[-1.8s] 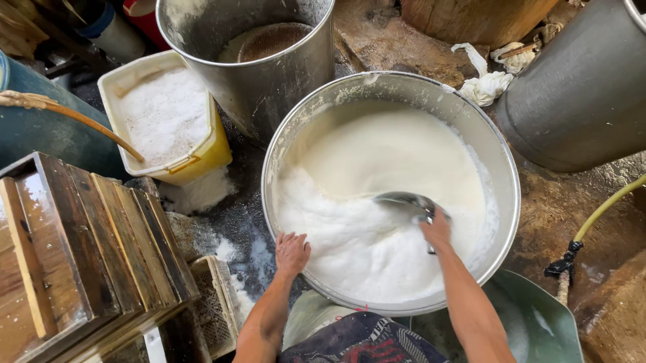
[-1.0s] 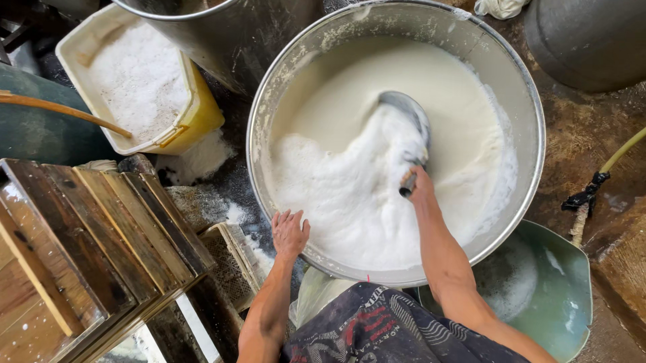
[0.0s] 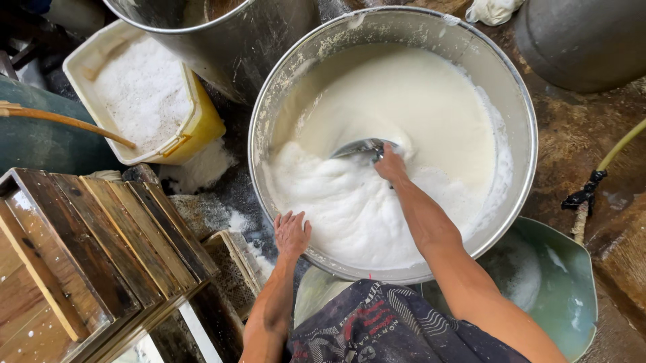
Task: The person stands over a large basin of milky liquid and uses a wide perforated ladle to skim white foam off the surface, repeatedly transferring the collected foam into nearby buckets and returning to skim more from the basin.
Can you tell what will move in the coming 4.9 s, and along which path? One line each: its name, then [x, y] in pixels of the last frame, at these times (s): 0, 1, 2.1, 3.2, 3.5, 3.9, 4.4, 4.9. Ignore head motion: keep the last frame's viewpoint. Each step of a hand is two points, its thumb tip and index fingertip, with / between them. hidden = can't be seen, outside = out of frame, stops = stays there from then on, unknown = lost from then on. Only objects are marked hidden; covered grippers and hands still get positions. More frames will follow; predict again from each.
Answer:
wide metal ladle with short handle: [363, 149] [419, 243] outside [496, 347] [443, 258] [501, 248] outside outside
left hand: [309, 219]/[303, 209] [317, 220]/[317, 207] outside [335, 236]/[334, 214] [334, 235]/[335, 216] [345, 299]/[351, 285] outside [381, 342]/[373, 332]
right hand: [373, 160]/[383, 139] [427, 314]/[450, 289] outside outside [426, 314]/[425, 320] [471, 311]/[476, 309] outside outside

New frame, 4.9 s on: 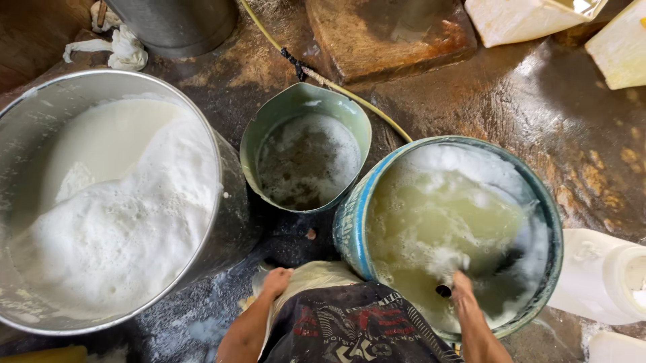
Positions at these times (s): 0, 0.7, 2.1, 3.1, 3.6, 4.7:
wide metal ladle with short handle: [479, 222] [417, 180] [416, 143] [460, 190] [320, 158] [112, 122]
left hand: [298, 266]/[294, 271] [249, 221]/[239, 209] [319, 211]/[314, 191] [245, 221]/[227, 211] [130, 306]/[111, 335] [131, 308]/[101, 335]
right hand: [447, 263]/[446, 264] [430, 231]/[426, 240] [388, 197]/[393, 192] [447, 236]/[438, 246] [347, 207]/[348, 216] [138, 130]/[140, 124]

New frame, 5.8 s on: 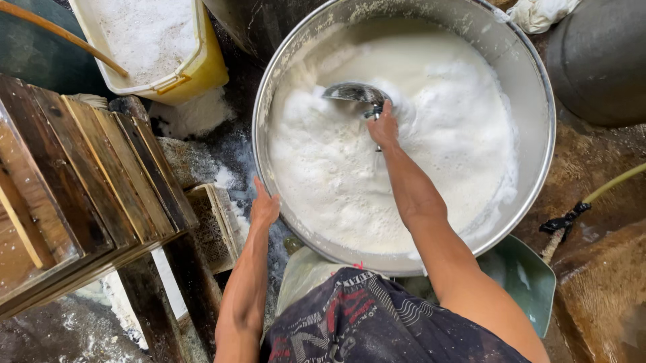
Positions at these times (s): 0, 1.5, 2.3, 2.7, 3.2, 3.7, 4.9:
wide metal ladle with short handle: [357, 96] [420, 84] [374, 105] [415, 142] [448, 183] [411, 99] [417, 153]
right hand: [365, 111]/[389, 84] [415, 112]/[413, 120] [375, 119]/[399, 89] [412, 156]/[448, 134] [445, 212]/[447, 213] [405, 125]/[404, 134] [424, 166]/[445, 150]

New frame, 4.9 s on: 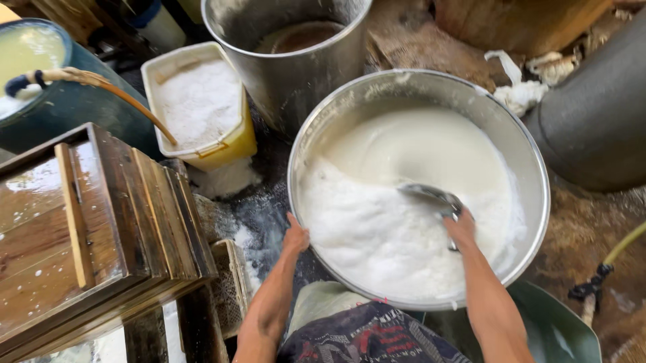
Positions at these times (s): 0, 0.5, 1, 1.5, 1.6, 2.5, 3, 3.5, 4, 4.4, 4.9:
wide metal ladle with short handle: [432, 198] [452, 205] [387, 133] [366, 167] [376, 175] [446, 202] [375, 135] [367, 169] [425, 207] [448, 228] [419, 154]
right hand: [439, 208]/[456, 196] [447, 233]/[447, 240] [397, 153]/[399, 155] [378, 174]/[387, 160] [385, 181]/[396, 165] [438, 232]/[438, 238] [391, 154]/[393, 154] [379, 175]/[387, 165] [433, 217]/[451, 210] [448, 256]/[446, 259] [418, 182]/[417, 187]

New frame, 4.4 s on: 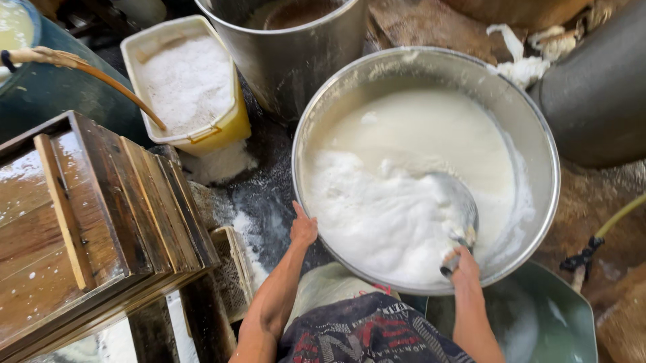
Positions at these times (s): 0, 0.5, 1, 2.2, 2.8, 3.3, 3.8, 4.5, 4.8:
wide metal ladle with short handle: [454, 210] [425, 134] [363, 131] [461, 196] [379, 121] [387, 163] [440, 201] [412, 245] outside
left hand: [317, 216]/[290, 196] [309, 221]/[283, 203] [308, 219]/[281, 202] [317, 218]/[287, 199] [307, 225]/[280, 207] [307, 226]/[280, 208] [315, 217]/[289, 195] [313, 223]/[310, 231] [362, 289]/[354, 283]
right hand: [454, 237]/[452, 240] [424, 163]/[424, 169] [380, 139]/[388, 129] [459, 226]/[458, 230] [395, 138]/[397, 134] [400, 174]/[407, 153] [439, 214]/[457, 196] [419, 309]/[443, 288] outside

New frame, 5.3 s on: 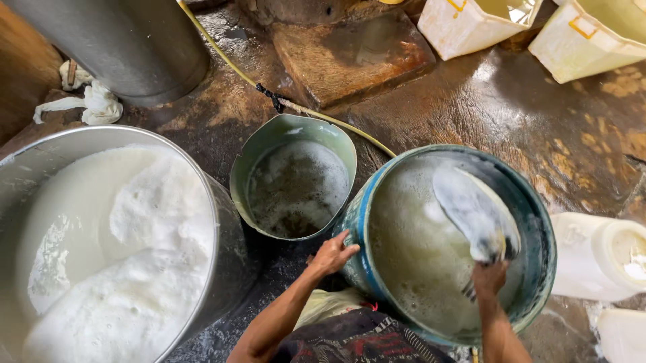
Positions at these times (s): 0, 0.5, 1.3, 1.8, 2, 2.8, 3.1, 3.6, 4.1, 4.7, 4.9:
wide metal ladle with short handle: [476, 214] [445, 214] [310, 202] [202, 213] [208, 178] [493, 227] [456, 223] [435, 183] [282, 200] [215, 182] [292, 149]
left hand: [356, 248]/[346, 230] [316, 250]/[303, 244] [157, 350]/[170, 351] [186, 337]/[205, 336] [228, 302]/[237, 303] [377, 256]/[363, 229] [371, 249]/[356, 227] [245, 284]/[242, 292] [173, 337]/[188, 334] [223, 302]/[237, 305] [272, 267]/[275, 264]
right hand: [474, 249]/[491, 251] [435, 258]/[440, 266] [348, 244]/[352, 249] [250, 235]/[254, 240] [258, 216]/[260, 214] [472, 259]/[485, 263] [437, 255]/[439, 260] [446, 235]/[443, 241] [320, 240]/[322, 246] [261, 217]/[264, 218] [307, 208]/[310, 206]

